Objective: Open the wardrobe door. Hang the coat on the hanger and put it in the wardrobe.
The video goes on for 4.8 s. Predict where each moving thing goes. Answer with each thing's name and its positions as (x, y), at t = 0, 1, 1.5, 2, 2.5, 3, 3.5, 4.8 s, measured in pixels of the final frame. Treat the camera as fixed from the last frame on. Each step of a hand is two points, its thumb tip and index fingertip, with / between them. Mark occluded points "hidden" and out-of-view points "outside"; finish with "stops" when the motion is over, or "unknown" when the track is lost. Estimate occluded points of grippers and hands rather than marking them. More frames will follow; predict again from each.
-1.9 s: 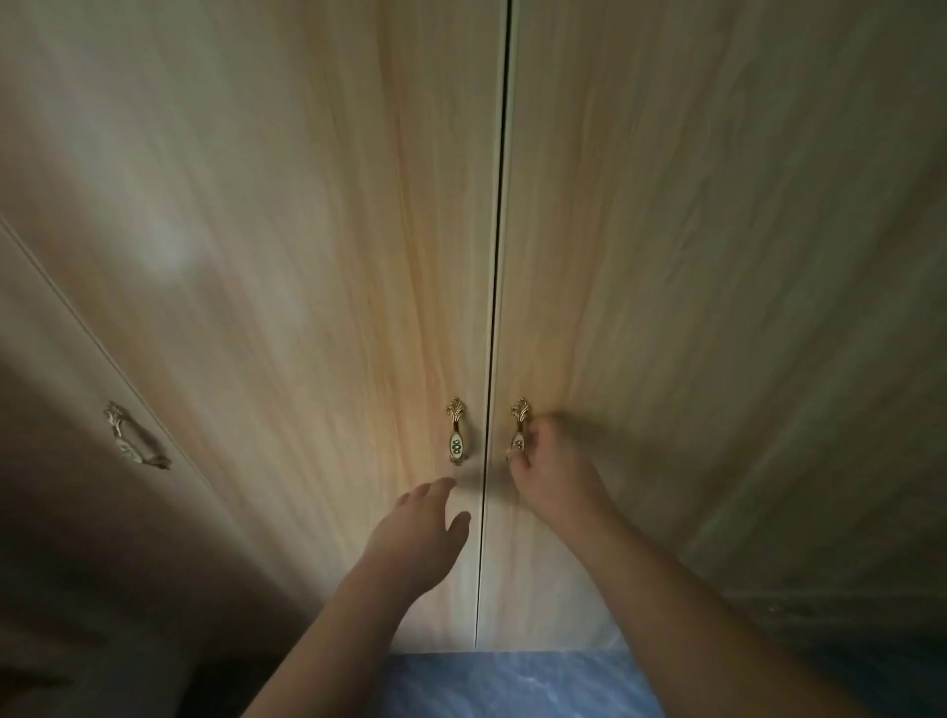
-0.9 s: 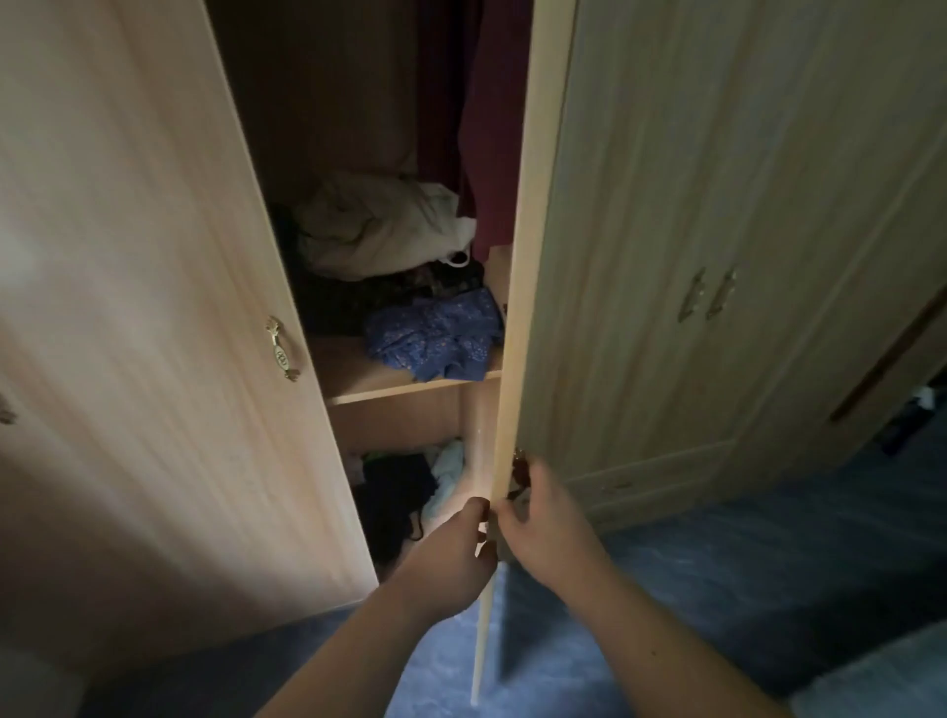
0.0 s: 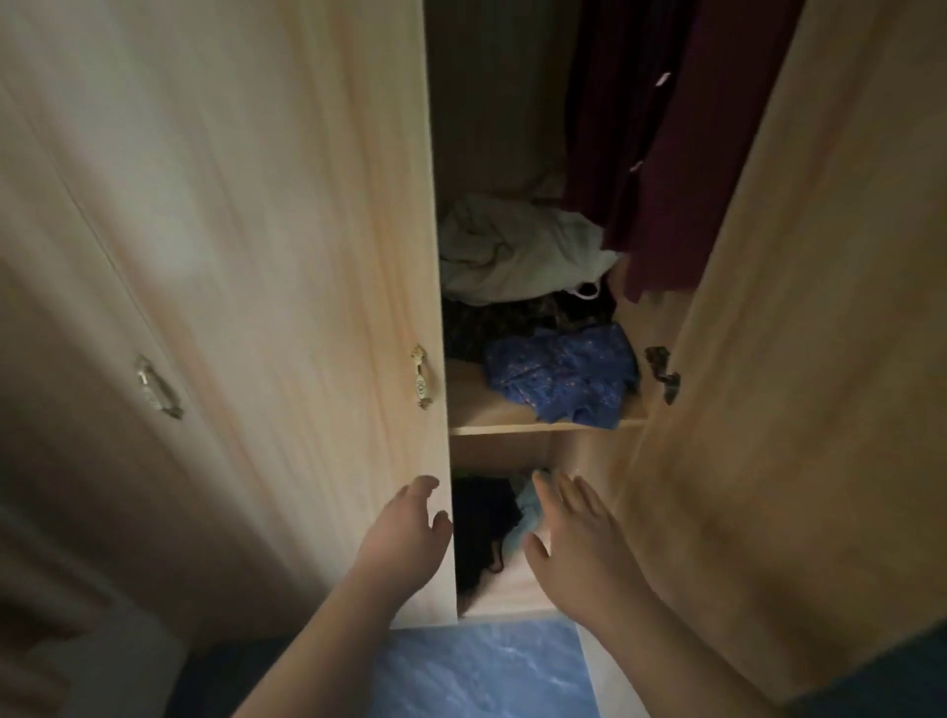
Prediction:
left wooden wardrobe door: (289, 296) (260, 321) outside outside hidden hidden hidden hidden
left hand: (443, 507)/(437, 475) (365, 528)/(355, 476) outside/(13, 653) outside unknown
right hand: (521, 525)/(538, 464) (405, 562)/(418, 493) outside/(67, 656) outside unknown

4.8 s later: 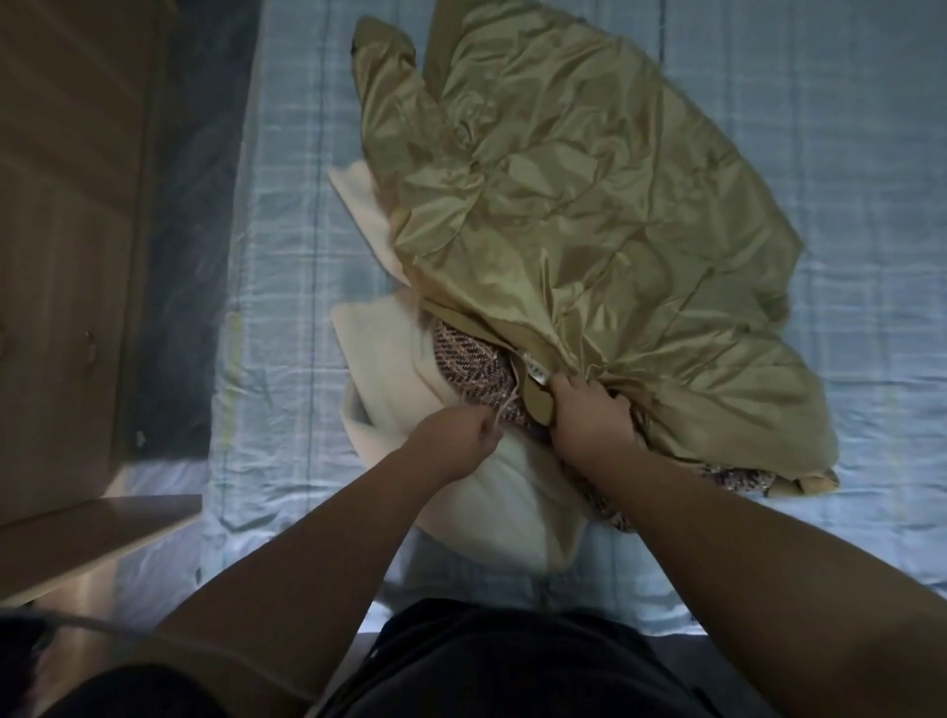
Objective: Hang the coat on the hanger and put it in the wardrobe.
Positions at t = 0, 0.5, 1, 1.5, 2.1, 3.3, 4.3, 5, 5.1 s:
khaki coat: (592, 237) (620, 238) (622, 252) (699, 274) (683, 305) (805, 355) (871, 316) (748, 399) (704, 697)
pink wire hanger: hidden hidden (594, 360) (909, 297) (909, 428) outside hidden hidden hidden
left hand: (497, 433)/(479, 437) (496, 362)/(507, 328) (536, 357)/(568, 297) (591, 208)/(618, 175) (662, 440)/(620, 383) outside outside unknown
right hand: (549, 417)/(553, 389) (619, 421)/(612, 398) (673, 450)/(664, 425) outside outside/(941, 486) outside unknown

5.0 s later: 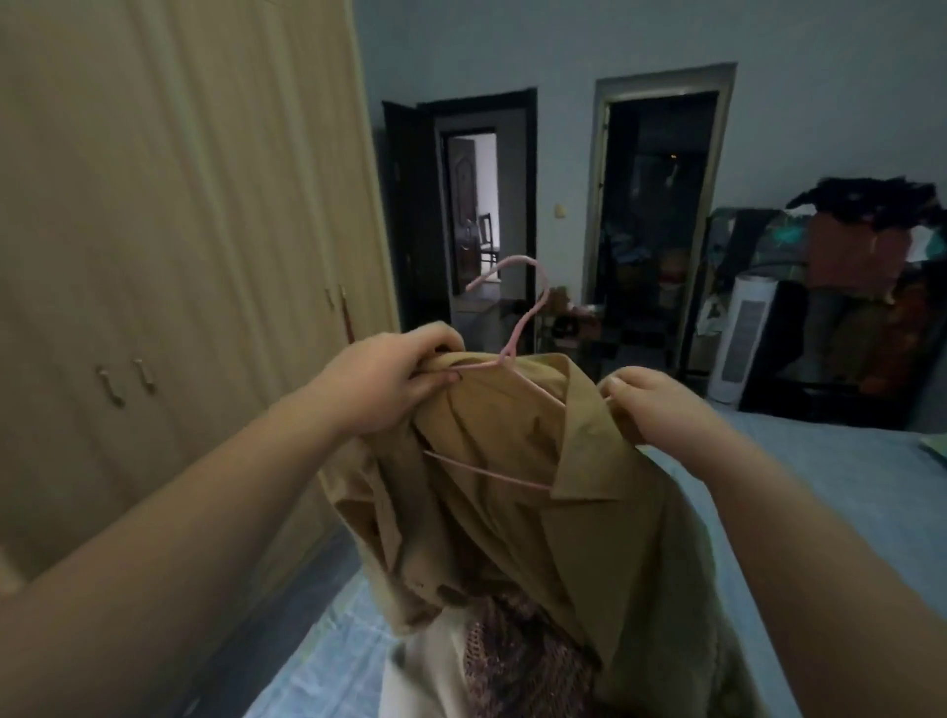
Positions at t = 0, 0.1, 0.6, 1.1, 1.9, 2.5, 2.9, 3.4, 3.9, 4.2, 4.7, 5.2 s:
khaki coat: (533, 526) (462, 519) outside hidden outside outside outside outside outside outside outside outside
pink wire hanger: (506, 378) (444, 337) outside outside outside outside outside outside outside outside outside outside
left hand: (458, 376)/(463, 358) (391, 335)/(394, 320) outside unknown
right hand: (606, 378)/(590, 390) (577, 310)/(559, 310) (8, 360)/outside outside outside outside outside outside outside outside outside outside

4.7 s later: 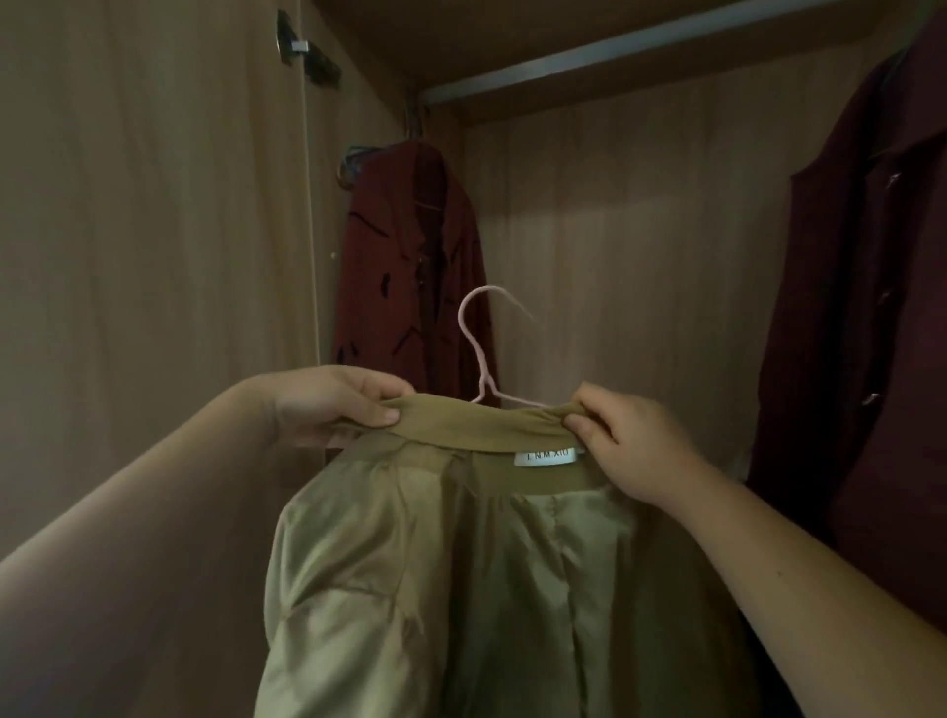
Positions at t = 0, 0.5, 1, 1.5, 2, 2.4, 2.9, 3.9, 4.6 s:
khaki coat: (496, 577) (495, 540) (475, 491) (526, 514) (547, 533) (557, 503) (544, 503) (473, 430) (465, 268)
pink wire hanger: (487, 388) (471, 378) (484, 356) (528, 356) (536, 405) (572, 357) (558, 360) (486, 315) (471, 163)
left hand: (407, 419)/(421, 423) (443, 416)/(423, 418) (443, 378)/(454, 376) (464, 446)/(412, 397) (411, 435)/(411, 424) (426, 405)/(424, 421) (430, 470)/(436, 433) (452, 332)/(448, 336) (451, 173)/(438, 176)
right hand: (566, 414)/(585, 430) (530, 401)/(541, 394) (526, 380)/(548, 386) (568, 386)/(588, 396) (579, 414)/(600, 437) (611, 381)/(624, 398) (597, 386)/(608, 399) (521, 340)/(548, 343) (487, 236)/(485, 204)

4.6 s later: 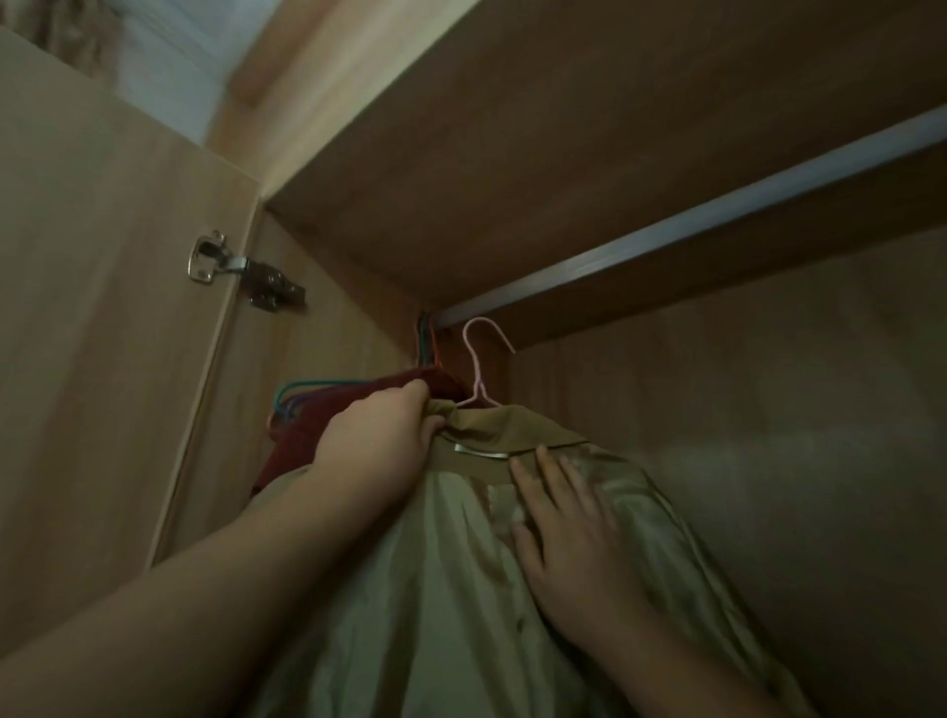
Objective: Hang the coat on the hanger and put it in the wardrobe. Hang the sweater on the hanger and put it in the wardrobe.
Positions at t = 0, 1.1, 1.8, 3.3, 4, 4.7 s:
khaki coat: (481, 577) (438, 571) outside hidden hidden hidden
pink wire hanger: (479, 394) (434, 352) hidden hidden hidden hidden
left hand: (444, 411)/(423, 418) (442, 432)/(445, 387) unknown
right hand: (516, 517)/(513, 456) (493, 529)/(504, 472) unknown

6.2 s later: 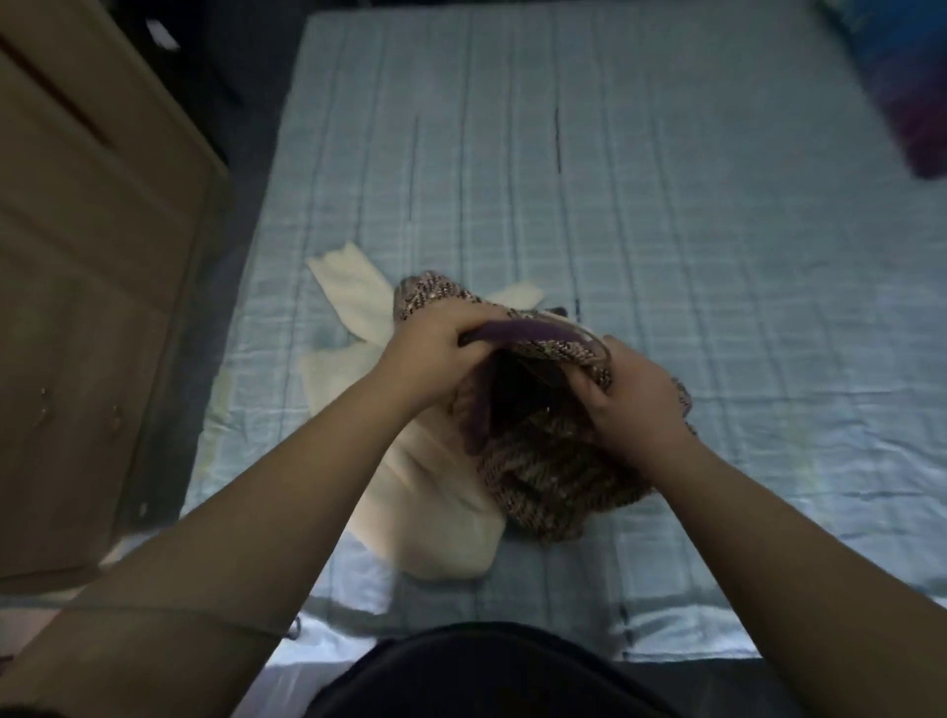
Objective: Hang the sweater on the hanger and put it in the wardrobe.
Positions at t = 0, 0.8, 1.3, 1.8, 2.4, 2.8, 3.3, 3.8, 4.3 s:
purple-trimmed tweed sweater: (540, 415) (677, 353) (577, 363) (376, 391) outside hidden hidden hidden hidden
pale pink hanger: (577, 338) outside hidden hidden hidden hidden hidden hidden hidden
left hand: (497, 339)/(515, 321) (761, 46)/(741, 4) outside unknown
right hand: (566, 368)/(573, 356) outside outside (482, 14)/outside unknown

